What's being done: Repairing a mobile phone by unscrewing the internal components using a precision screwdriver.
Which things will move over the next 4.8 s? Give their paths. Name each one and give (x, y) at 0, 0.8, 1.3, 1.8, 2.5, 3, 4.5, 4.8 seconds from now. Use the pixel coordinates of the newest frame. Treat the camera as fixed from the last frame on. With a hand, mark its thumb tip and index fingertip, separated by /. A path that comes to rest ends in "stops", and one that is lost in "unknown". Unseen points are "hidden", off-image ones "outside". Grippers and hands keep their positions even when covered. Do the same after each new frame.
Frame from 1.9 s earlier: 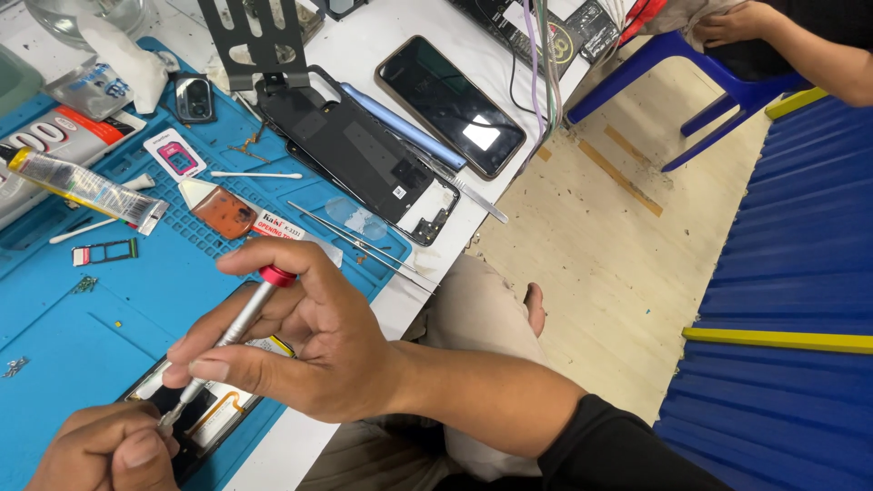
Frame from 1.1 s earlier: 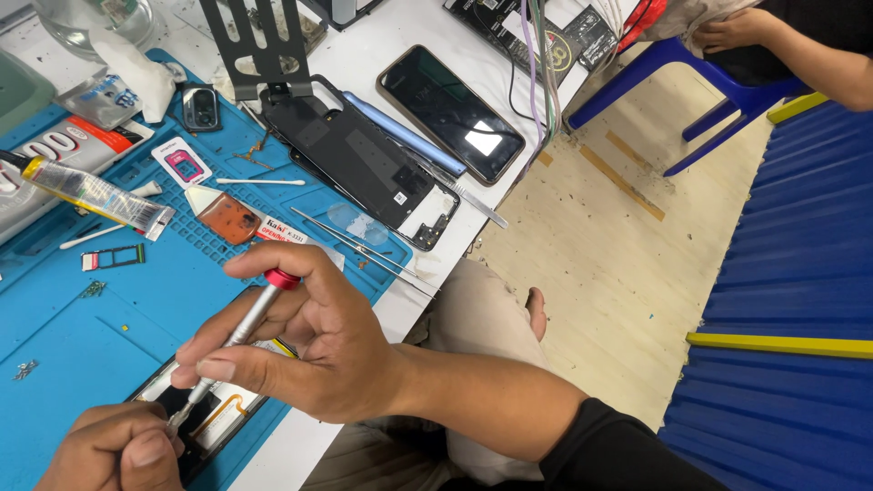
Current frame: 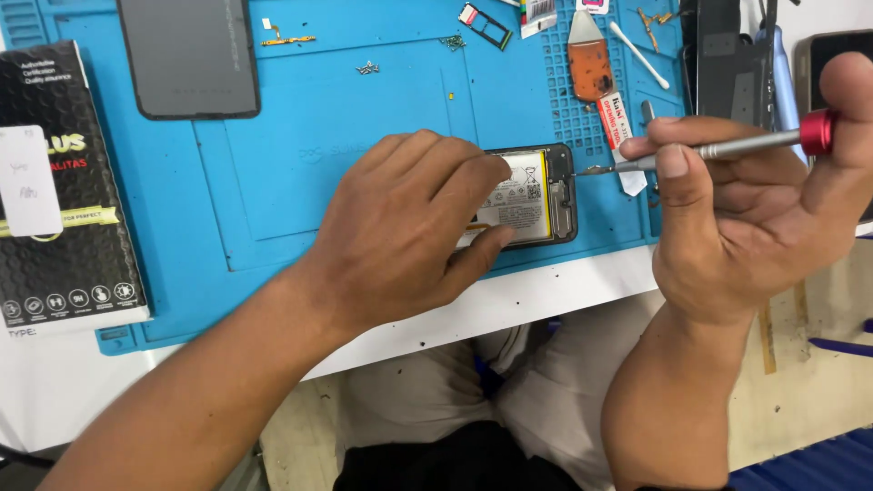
silver precision screwdriver with red cap: (716, 150) (677, 159) (693, 153) (685, 151) (677, 157) (680, 156) (686, 176) (683, 184)
left hand: (511, 225)/(492, 180) (501, 249)/(491, 185) (501, 250)/(486, 193) (502, 252)/(484, 197) (501, 251)/(482, 201) (508, 244)/(498, 202) (511, 215)/(510, 212) (508, 214)/(506, 207)
right hand: (676, 136)/(846, 71) (638, 162)/(764, 86) (631, 154)/(751, 102) (653, 152)/(744, 86) (639, 154)/(740, 94) (640, 164)/(737, 100) (652, 174)/(769, 107) (634, 187)/(782, 119)

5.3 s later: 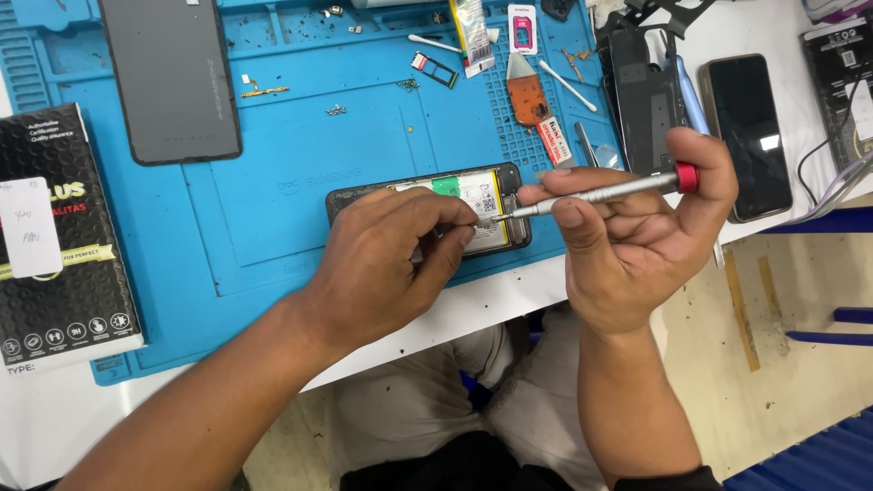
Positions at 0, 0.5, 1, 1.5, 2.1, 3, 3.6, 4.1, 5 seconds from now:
silver precision screwdriver with red cap: (600, 195) (624, 186) (609, 184) (593, 188) (595, 187) (593, 186) (587, 204) (576, 211) (614, 206)
left hand: (468, 229)/(466, 227) (472, 241)/(472, 209) (471, 240)/(472, 208) (470, 242)/(474, 204) (473, 242)/(473, 205) (467, 243)/(470, 206) (478, 246)/(474, 230) (471, 235)/(469, 236) (470, 231)/(471, 225)
right hand: (562, 200)/(669, 143) (594, 182)/(674, 130) (581, 187)/(652, 129) (566, 198)/(625, 142) (555, 189)/(629, 147) (568, 192)/(624, 144) (563, 207)/(642, 142) (545, 217)/(624, 161) (598, 209)/(696, 156)

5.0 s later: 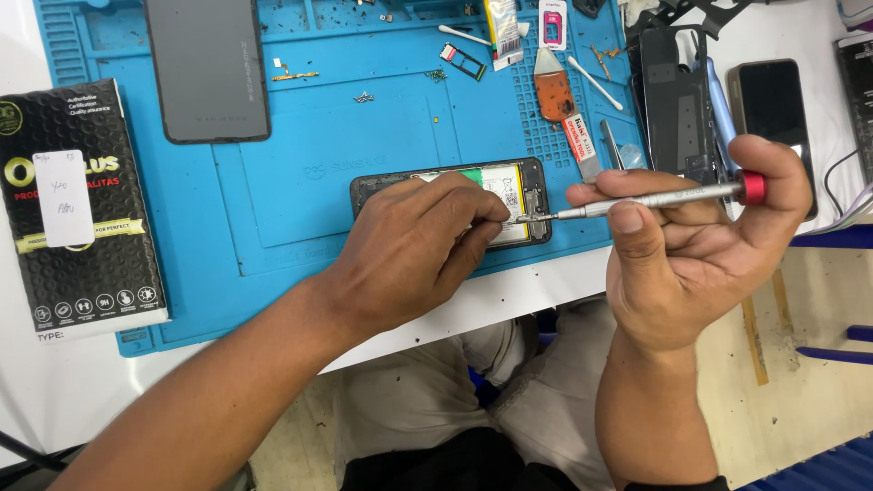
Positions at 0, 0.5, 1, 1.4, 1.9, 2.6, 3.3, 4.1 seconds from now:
silver precision screwdriver with red cap: (645, 202) (640, 205) (631, 217) (640, 214) (625, 207) (604, 216) (603, 214) (613, 209)
left hand: (496, 221)/(497, 215) (493, 224)/(497, 214) (493, 225)/(496, 219) (499, 245)/(501, 214) stops
right hand: (629, 204)/(734, 154) (613, 210)/(721, 162) (598, 222)/(708, 179) (602, 220)/(679, 170) (597, 212)/(655, 158) (582, 236)/(631, 167) (575, 231)/(624, 174) (580, 240)/(636, 169)

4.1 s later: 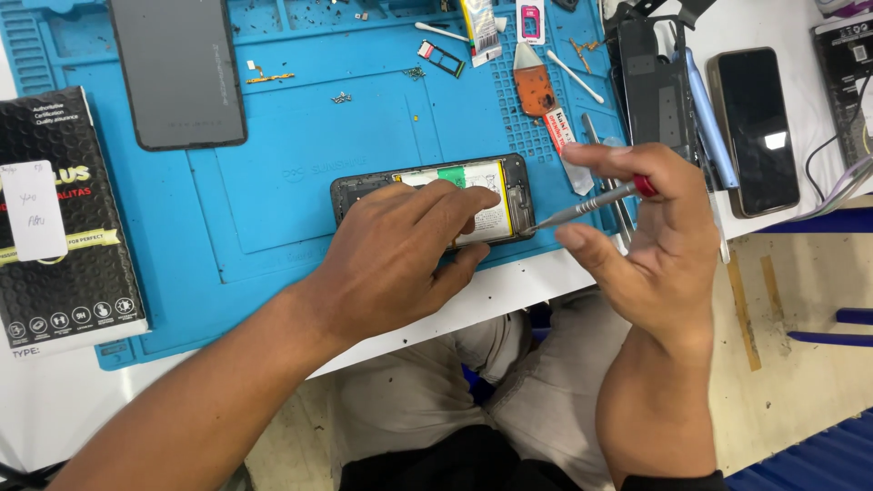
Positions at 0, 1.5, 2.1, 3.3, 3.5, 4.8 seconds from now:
silver precision screwdriver with red cap: (595, 203) (592, 212) (612, 208) (616, 225) stops
left hand: (479, 242)/(488, 208) (480, 247)/(479, 246) (469, 238)/(485, 231) (479, 239)/(487, 234) (479, 239)/(488, 231) (480, 240)/(491, 222)
right hand: (563, 235)/(615, 162) (559, 221)/(634, 161) (584, 213)/(677, 162) (586, 231)/(700, 195) stops

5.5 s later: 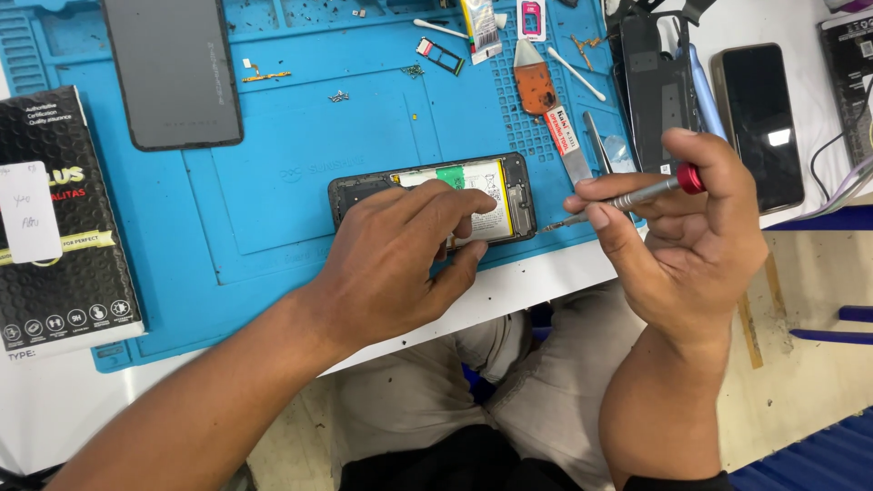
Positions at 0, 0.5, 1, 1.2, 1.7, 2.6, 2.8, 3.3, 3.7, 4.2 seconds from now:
silver precision screwdriver with red cap: (625, 200) (610, 201) (607, 202) (612, 204) (601, 200) (626, 205) (628, 206) (641, 209) (664, 202) (678, 196)
left hand: (481, 242)/(486, 206) (478, 242)/(487, 207) (478, 240)/(488, 205) (480, 244)/(489, 207) (479, 239)/(492, 206) (466, 217)/(471, 194) (457, 213)/(463, 184) (463, 241)/(444, 161) (423, 271)/(418, 161) (426, 271)/(416, 167)
right hand: (598, 201)/(668, 140) (584, 201)/(644, 143) (568, 228)/(636, 160) (567, 216)/(641, 163) (581, 210)/(625, 148) (602, 222)/(624, 161) (613, 215)/(615, 168) (641, 226)/(620, 171) (641, 214)/(678, 155) (657, 207)/(704, 143)

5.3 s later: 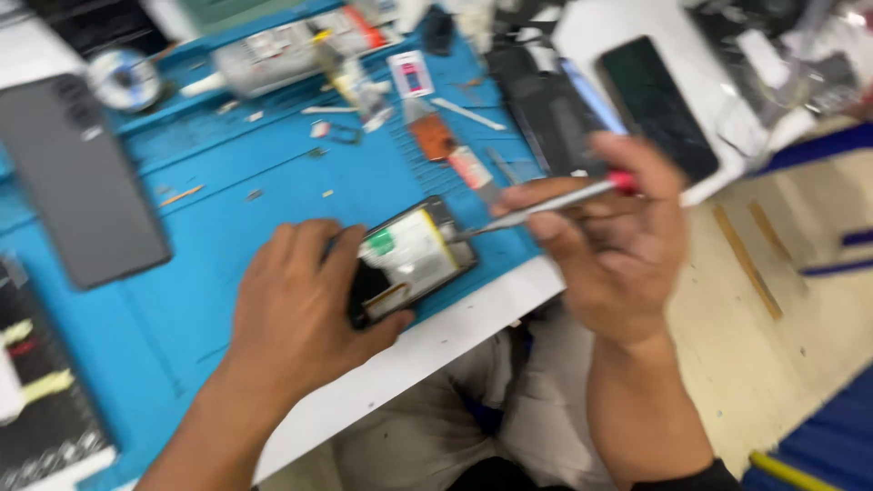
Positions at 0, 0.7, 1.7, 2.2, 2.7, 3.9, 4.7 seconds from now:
silver precision screwdriver with red cap: (552, 205) (465, 172) (266, 157) (276, 142) (286, 140) (338, 155) (368, 161)
small cluster of tiny silver screws: (254, 195) (254, 195) (254, 195) (254, 195) (244, 173) (288, 200) (311, 204)
left hand: (403, 321)/(363, 232) (377, 274)/(324, 207) outside/(5, 168) (45, 199)/(37, 173) (63, 201)/(67, 176) (253, 231)/(248, 210) (267, 240)/(268, 222)
right hand: (544, 224)/(599, 149) (459, 175)/(523, 87) (257, 144)/(319, 144) (274, 122)/(310, 114) (283, 118)/(319, 111) (320, 128)/(358, 108) (358, 147)/(395, 91)

